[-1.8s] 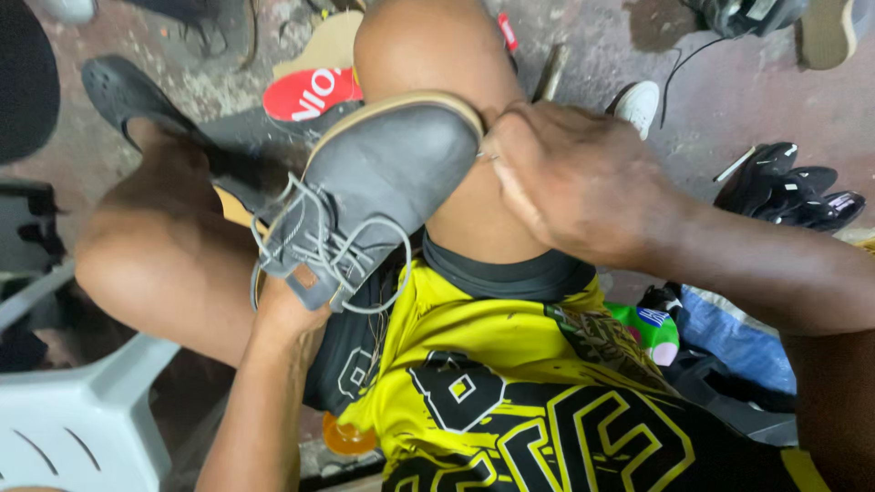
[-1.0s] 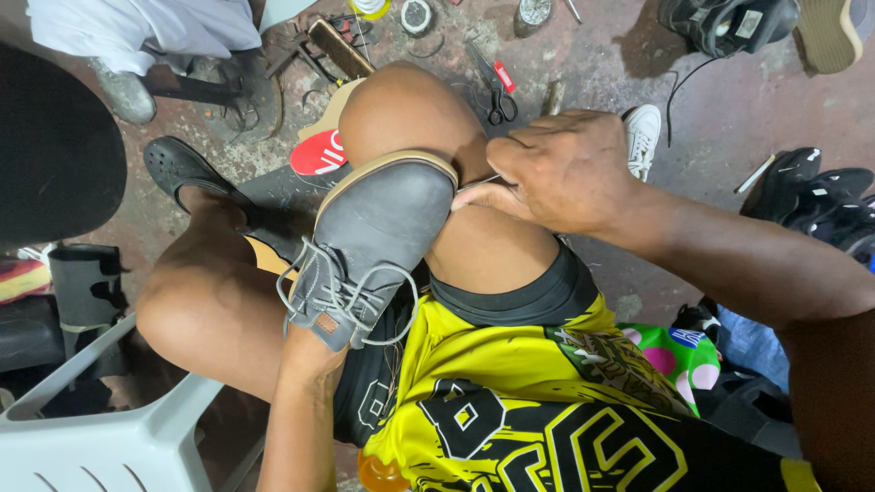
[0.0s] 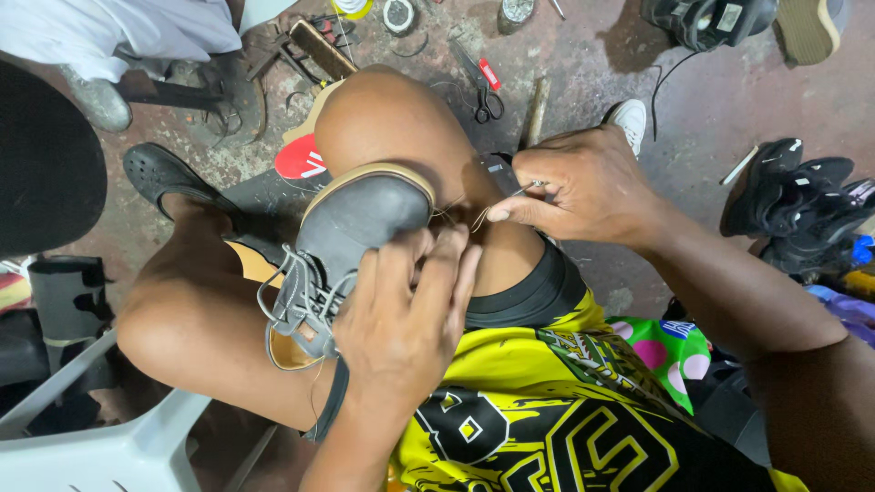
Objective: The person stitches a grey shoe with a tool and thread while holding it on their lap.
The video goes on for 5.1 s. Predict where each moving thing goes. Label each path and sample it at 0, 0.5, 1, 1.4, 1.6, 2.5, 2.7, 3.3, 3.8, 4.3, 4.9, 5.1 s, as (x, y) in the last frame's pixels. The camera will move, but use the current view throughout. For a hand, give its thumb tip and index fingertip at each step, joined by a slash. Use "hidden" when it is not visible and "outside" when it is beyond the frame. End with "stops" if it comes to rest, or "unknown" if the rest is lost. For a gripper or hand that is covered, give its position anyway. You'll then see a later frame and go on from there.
grey lace-up shoe: (342, 253) (347, 245) (348, 239) (331, 250) (340, 256) (337, 258) (335, 265) (359, 267) (369, 256) (372, 248) (371, 246) (380, 232)
stitching awl with wooden handle: (550, 187) (533, 198) (507, 201) (560, 186) (572, 187) hidden hidden (576, 172) (554, 207) (539, 227) (489, 186) (486, 170)
beige stitching thread: (462, 219) (458, 219) (456, 231) (516, 216) (526, 225) (482, 243) (489, 242) (474, 225) (486, 208) (408, 296) (305, 411) (366, 324)
left hand: (472, 251)/(456, 232) (464, 240)/(459, 225) (440, 246)/(436, 225) (444, 247)/(455, 199) (490, 246)/(481, 176) (505, 247)/(445, 162) (499, 245)/(457, 167) (284, 394)/(271, 372) (331, 355)/(331, 352) (340, 362)/(342, 350) (346, 356)/(330, 351) (300, 379)/(312, 374)
right hand: (493, 220)/(561, 192) (490, 235)/(532, 195) (467, 231)/(475, 216) (532, 216)/(536, 217) (539, 223)/(538, 217) (567, 189)/(549, 165) (515, 229)/(494, 201) (549, 166)/(539, 146) (540, 196)/(515, 186) (513, 227)/(509, 200) (446, 224)/(450, 140) (437, 204)/(441, 124)

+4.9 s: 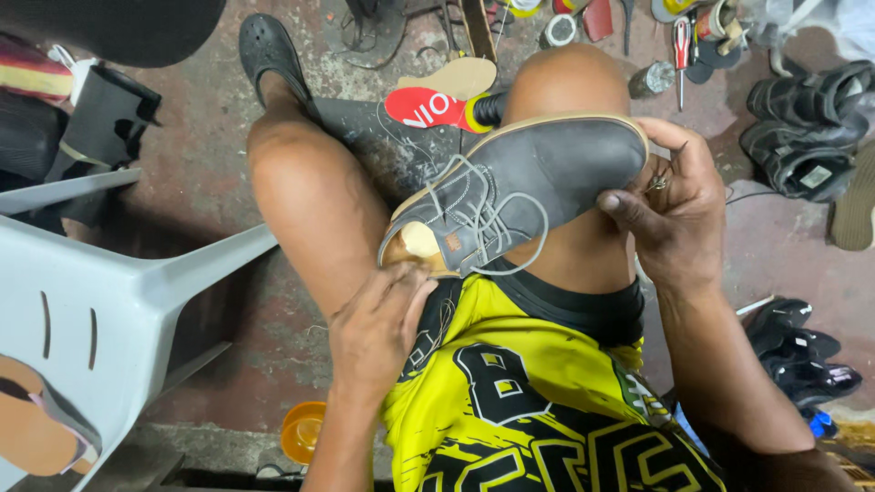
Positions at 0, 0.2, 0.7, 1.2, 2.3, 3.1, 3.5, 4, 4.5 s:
grey lace-up shoe: (517, 189) (524, 182) (473, 202) (494, 185) (441, 204) (436, 215) (466, 190) (523, 175) (517, 208)
stitching awl with wooden handle: (659, 182) (670, 165) (612, 172) (625, 164) (623, 226) (735, 179) (689, 154) (640, 126) (632, 182)
beige stitching thread: (321, 328) (409, 272) (360, 285) (338, 285) (515, 198) (526, 208) (478, 205) (391, 199) (361, 231)
left hand: (431, 282)/(420, 271) (378, 284)/(387, 285) (351, 289)/(326, 328) (244, 326)/(249, 328) (395, 260)/(399, 253) (393, 278)/(398, 241) (397, 269)/(407, 253) (509, 231)/(463, 163) (593, 216)/(583, 124)
right hand: (601, 199)/(635, 129) (607, 176)/(641, 111) (550, 200)/(570, 132) (566, 185)/(594, 126) (577, 252)/(598, 144) (712, 178)/(688, 197) (559, 157)/(583, 161) (608, 122)/(607, 153) (602, 150)/(608, 184)

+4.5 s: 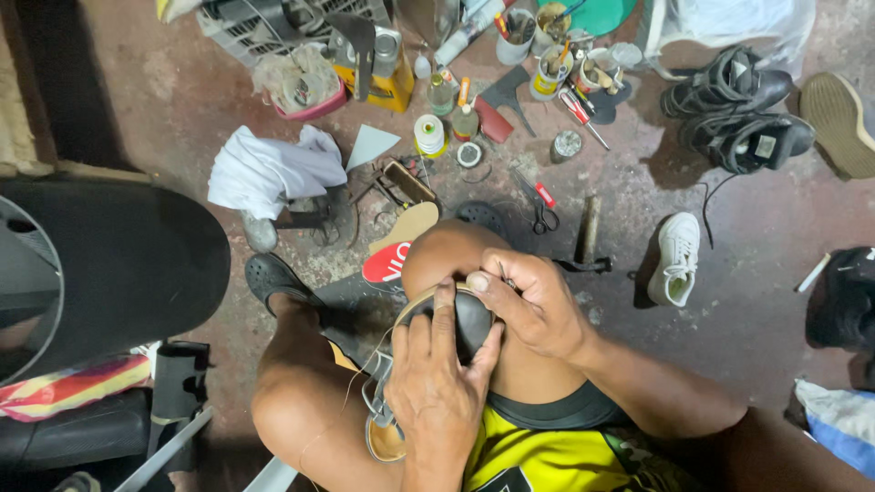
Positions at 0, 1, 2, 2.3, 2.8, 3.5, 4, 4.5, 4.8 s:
grey lace-up shoe: (431, 348) (423, 321) (433, 359) (440, 355) (443, 350) (451, 348) (462, 345) stops
stitching awl with wooden handle: (517, 287) (574, 257) (531, 336) (516, 337) (537, 344) (537, 329) (547, 323) (543, 316) (554, 318)
beige stitching thread: (349, 396) (482, 277) (319, 420) stops
left hand: (499, 326)/(447, 272) (479, 323)/(408, 249) (479, 377)/(433, 287) (481, 368)/(438, 283) (481, 362)/(437, 279) (491, 362)/(438, 283) (501, 350)/(441, 283) (506, 347)/(445, 284) (492, 337)/(452, 287)
right hand: (478, 276)/(502, 293) (569, 257)/(549, 253) (530, 343)/(485, 324) (508, 343)/(487, 323) (516, 347)/(514, 332) (543, 334)/(499, 315) (567, 355)/(510, 312) (558, 338)/(505, 310) (552, 323)/(511, 316)

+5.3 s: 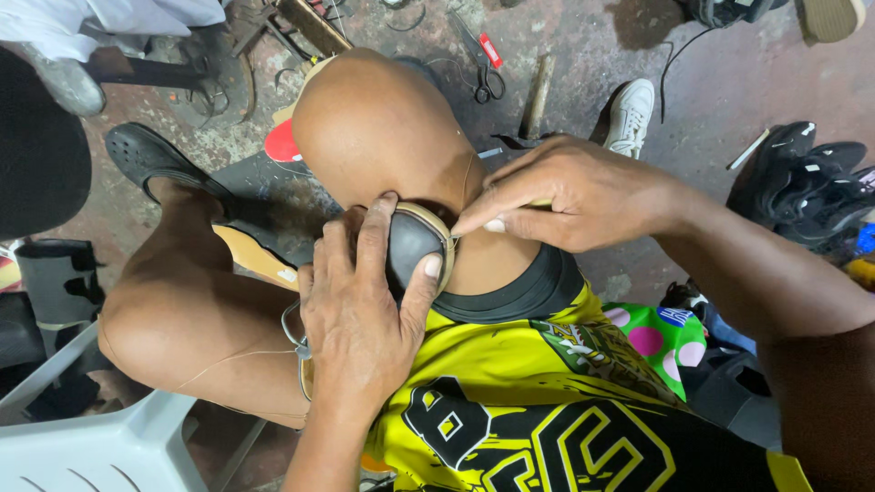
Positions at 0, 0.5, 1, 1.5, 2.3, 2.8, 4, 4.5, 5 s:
grey lace-up shoe: (396, 271) (400, 262) (390, 270) (351, 318) (329, 323) (323, 312) (348, 272) (377, 253) (402, 239)
stitching awl with wooden handle: (530, 206) (499, 219) (466, 202) (548, 207) stops
beige stitching thread: (232, 357) (232, 357) (232, 357) (334, 378) (304, 387) hidden (224, 393) (245, 410) (285, 358)
left hand: (434, 261)/(381, 194) (443, 252)/(379, 194) (432, 256)/(370, 194) (306, 401)/(299, 397) outside unknown
right hand: (500, 227)/(462, 225) (500, 233)/(463, 222) (444, 236)/(450, 217) (376, 418)/(354, 375) (361, 323)/(374, 312) (350, 319)/(365, 309) (353, 337)/(367, 321) (348, 378)/(343, 349) (386, 368)/(347, 334)

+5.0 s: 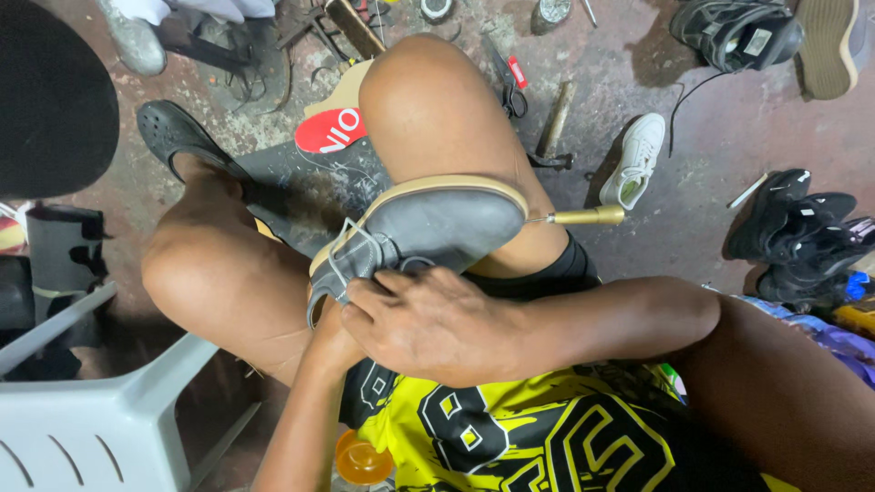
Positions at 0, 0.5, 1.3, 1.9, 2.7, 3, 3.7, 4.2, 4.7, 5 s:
grey lace-up shoe: (417, 235) (408, 250) (395, 247) (388, 255) (400, 249) (395, 245) (395, 244) (397, 247) (394, 236) (384, 240)
stitching awl with wooden handle: (582, 216) (566, 216) (541, 215) (533, 216) (527, 217) (526, 215) (526, 221) (514, 223) (506, 221) (506, 210)
beige stitching thread: (280, 342) (275, 346) (235, 377) (230, 365) (243, 364) (230, 361) hidden hidden hidden (242, 378)
left hand: (396, 314)/(390, 296) (420, 299)/(415, 268) (388, 298)/(382, 262) (388, 295)/(381, 254) (383, 295)/(380, 259) (374, 302)/(364, 265) (370, 298)/(363, 263) (372, 296)/(366, 263) (388, 283)/(374, 240) (380, 290)/(360, 250)
right hand: (396, 347)/(363, 309) (483, 233)/(475, 165) (531, 232)/(508, 185) (534, 230)/(526, 208) (531, 232)/(528, 209) (528, 227)/(530, 206) (527, 235)/(533, 213) (519, 235)/(522, 216) (510, 230)/(511, 204) (503, 221)/(507, 196)

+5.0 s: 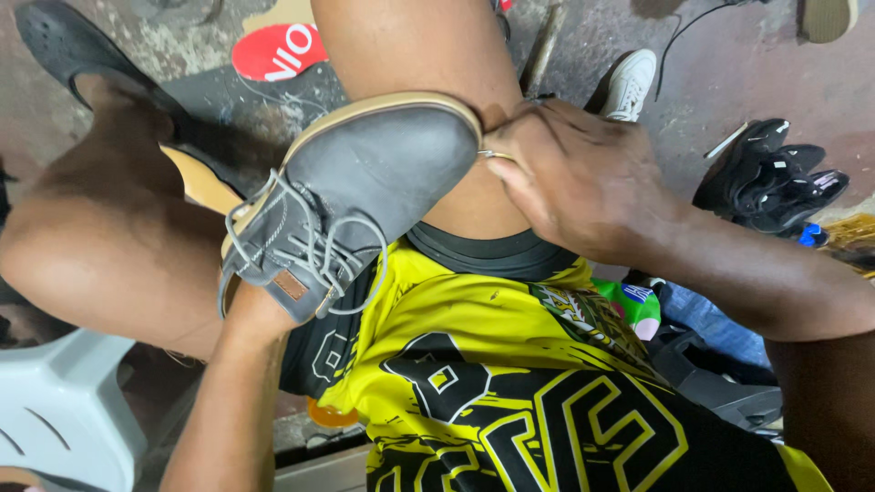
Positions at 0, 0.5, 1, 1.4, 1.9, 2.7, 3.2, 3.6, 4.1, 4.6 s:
grey lace-up shoe: (353, 194) (353, 205) (345, 210) (343, 208) (355, 190) (328, 192) (325, 199) (325, 195) (327, 190) (327, 179)
stitching awl with wooden handle: (506, 156) (505, 148) (536, 136) (597, 93) (577, 148) (537, 171) (560, 176) (548, 197) (548, 183) (568, 160)
beige stitching thread: (185, 358) (192, 362) (192, 364) (498, 138) (495, 150) (517, 166) (517, 171) (505, 173) (512, 158) (530, 140)
left hand: (349, 252)/(325, 206) (354, 256)/(332, 219) (345, 253)/(327, 218) (320, 262)/(321, 226) (390, 283)/(374, 260) (502, 197)/(507, 141) (513, 160)/(511, 128) (499, 164)/(508, 136) (509, 162)/(535, 116) (500, 171)/(539, 113)
right hand: (496, 172)/(504, 139) (482, 168)/(516, 130) (479, 177)/(550, 127) (533, 144)/(614, 98) (514, 195)/(589, 148) (489, 197)/(502, 160) (521, 189)/(537, 175) (526, 227)/(535, 233) (529, 194)/(525, 216) (543, 180)/(522, 189)

